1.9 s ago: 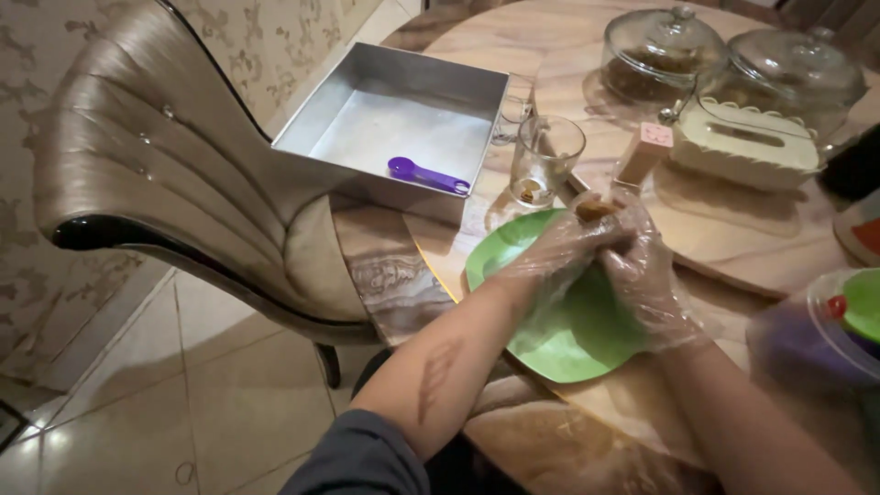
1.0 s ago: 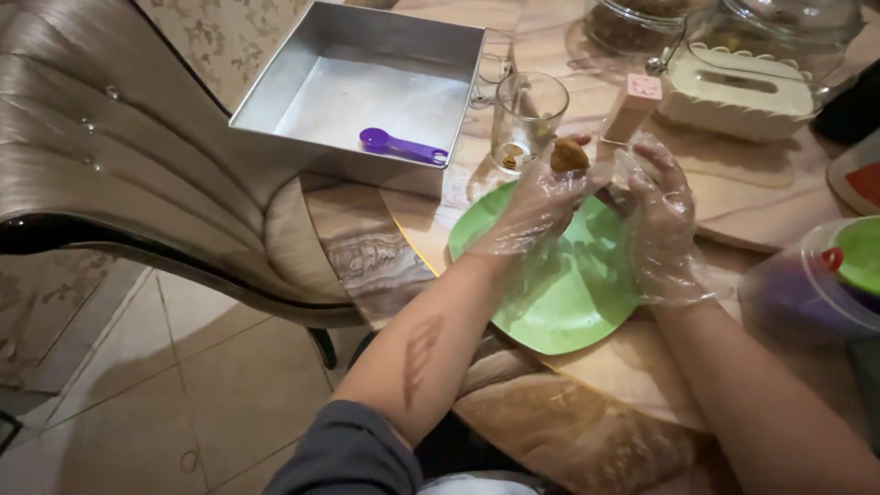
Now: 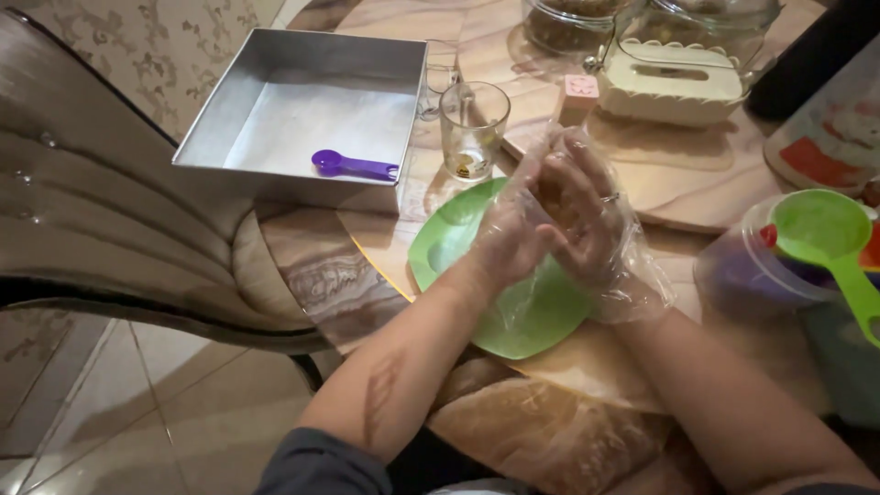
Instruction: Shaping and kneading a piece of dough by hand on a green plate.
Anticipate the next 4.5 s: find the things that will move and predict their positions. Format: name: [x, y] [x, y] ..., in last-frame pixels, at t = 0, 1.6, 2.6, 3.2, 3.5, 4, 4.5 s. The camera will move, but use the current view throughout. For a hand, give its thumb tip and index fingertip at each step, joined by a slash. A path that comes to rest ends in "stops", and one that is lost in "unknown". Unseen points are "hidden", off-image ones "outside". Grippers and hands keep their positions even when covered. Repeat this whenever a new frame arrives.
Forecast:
brown piece of dough: [558, 203] [566, 233] [535, 210] stops
left hand: [534, 155]/[558, 138] [503, 156]/[556, 144] [475, 140]/[522, 133] [533, 153]/[549, 160] [506, 143]/[522, 133] [511, 129]/[516, 137] [454, 121]/[466, 125]
right hand: [531, 233]/[543, 160] [562, 192]/[577, 225] [516, 185]/[550, 125] [526, 160]/[574, 103] [507, 172]/[537, 137] [509, 248]/[485, 212] [516, 231]/[498, 212]

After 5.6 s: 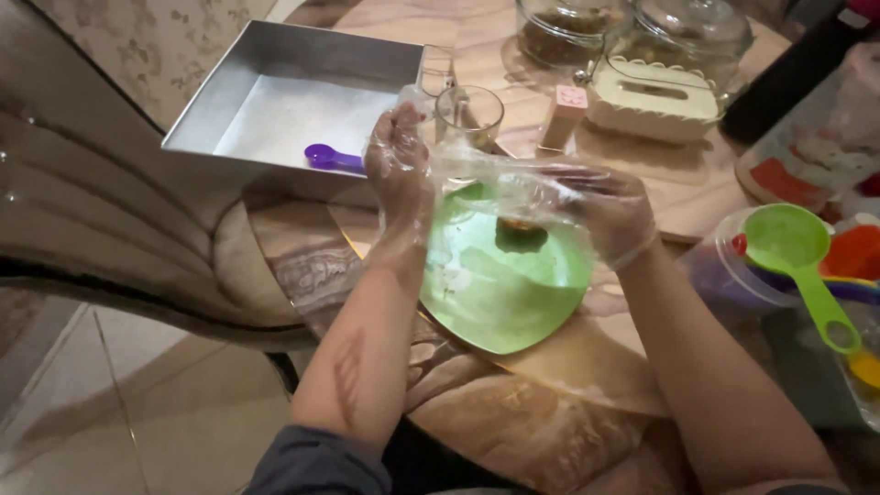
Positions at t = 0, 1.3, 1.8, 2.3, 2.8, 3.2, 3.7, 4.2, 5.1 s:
left hand: [405, 104]/[417, 114] [588, 181]/[574, 150] [584, 184]/[580, 152] [586, 201]/[588, 197] [580, 193]/[588, 172] [586, 221]/[599, 217] [618, 242]/[607, 237] [611, 244]/[619, 241] [638, 273]/[640, 280]
right hand: [554, 203]/[555, 175] [555, 189]/[555, 136] [571, 172]/[566, 129] [605, 158]/[587, 149] [567, 177]/[549, 142] [629, 170]/[620, 116] [699, 134]/[653, 120] [721, 114]/[638, 81] [743, 140]/[656, 71]

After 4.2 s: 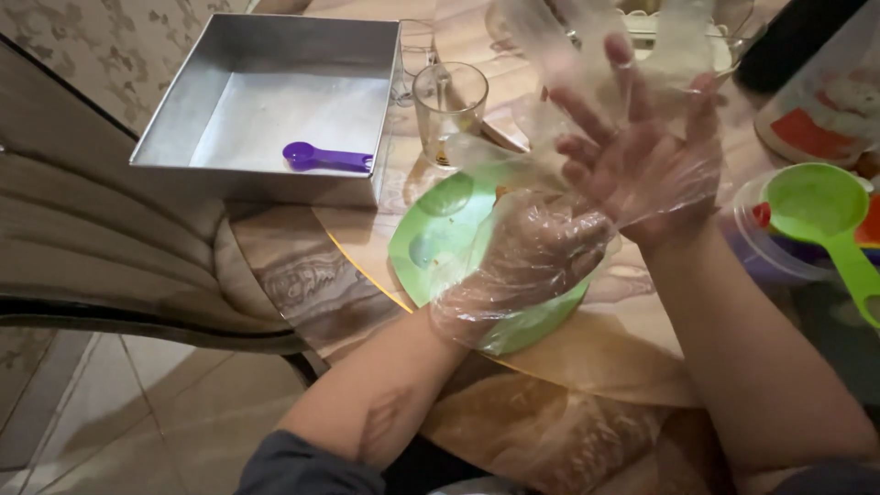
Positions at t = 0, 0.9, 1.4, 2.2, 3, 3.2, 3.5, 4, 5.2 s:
brown piece of dough: [512, 197] [512, 197] [512, 197] [512, 197] [512, 197] [509, 204] [508, 210] [499, 211] [507, 182]
left hand: [594, 234]/[602, 231] [627, 262]/[629, 270] [650, 300]/[654, 296] [656, 239]/[664, 210] [641, 315]/[648, 320] [544, 197]/[546, 178] [467, 135]/[469, 131] [489, 147]/[498, 158] [522, 159]/[523, 164]
right hand: [710, 74]/[611, 47] [734, 104]/[633, 32] [681, 91]/[571, 70] [575, 123]/[628, 38] [552, 157]/[580, 108] [516, 234]/[575, 179] [505, 241]/[503, 187] [508, 230]/[519, 209] [519, 173]/[517, 167]

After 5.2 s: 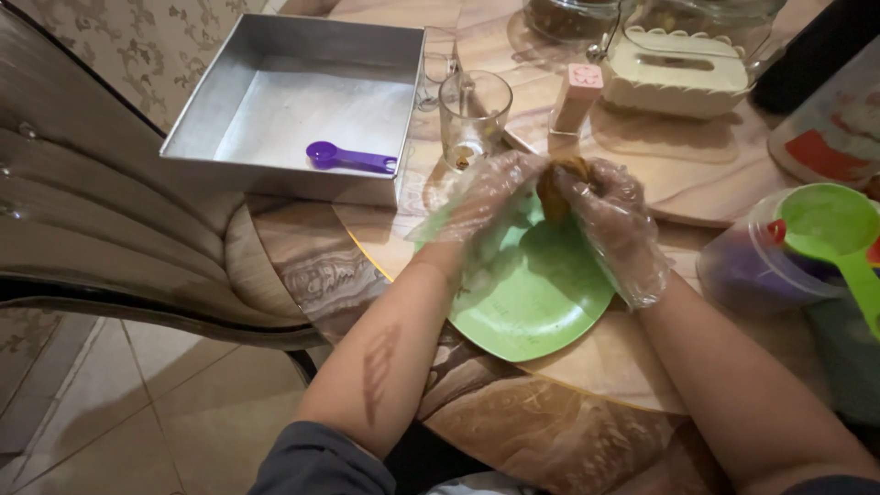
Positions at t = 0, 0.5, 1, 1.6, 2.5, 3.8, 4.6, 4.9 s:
brown piece of dough: [561, 184] [573, 204] [552, 165] [551, 174] [545, 182] [544, 222] [553, 220] [551, 225]
left hand: [553, 165]/[552, 170] [580, 236]/[568, 211] [562, 183]/[549, 163] [557, 194]/[552, 172] [563, 210]/[567, 181] [568, 174]/[561, 196] [583, 205]/[563, 222] [555, 185]/[542, 194]
right hand: [548, 178]/[546, 173] [582, 163]/[574, 134] [567, 158]/[559, 128] [547, 227]/[536, 208] [530, 227]/[523, 212] [537, 200]/[548, 224] [557, 177]/[553, 192] [545, 184]/[544, 191]

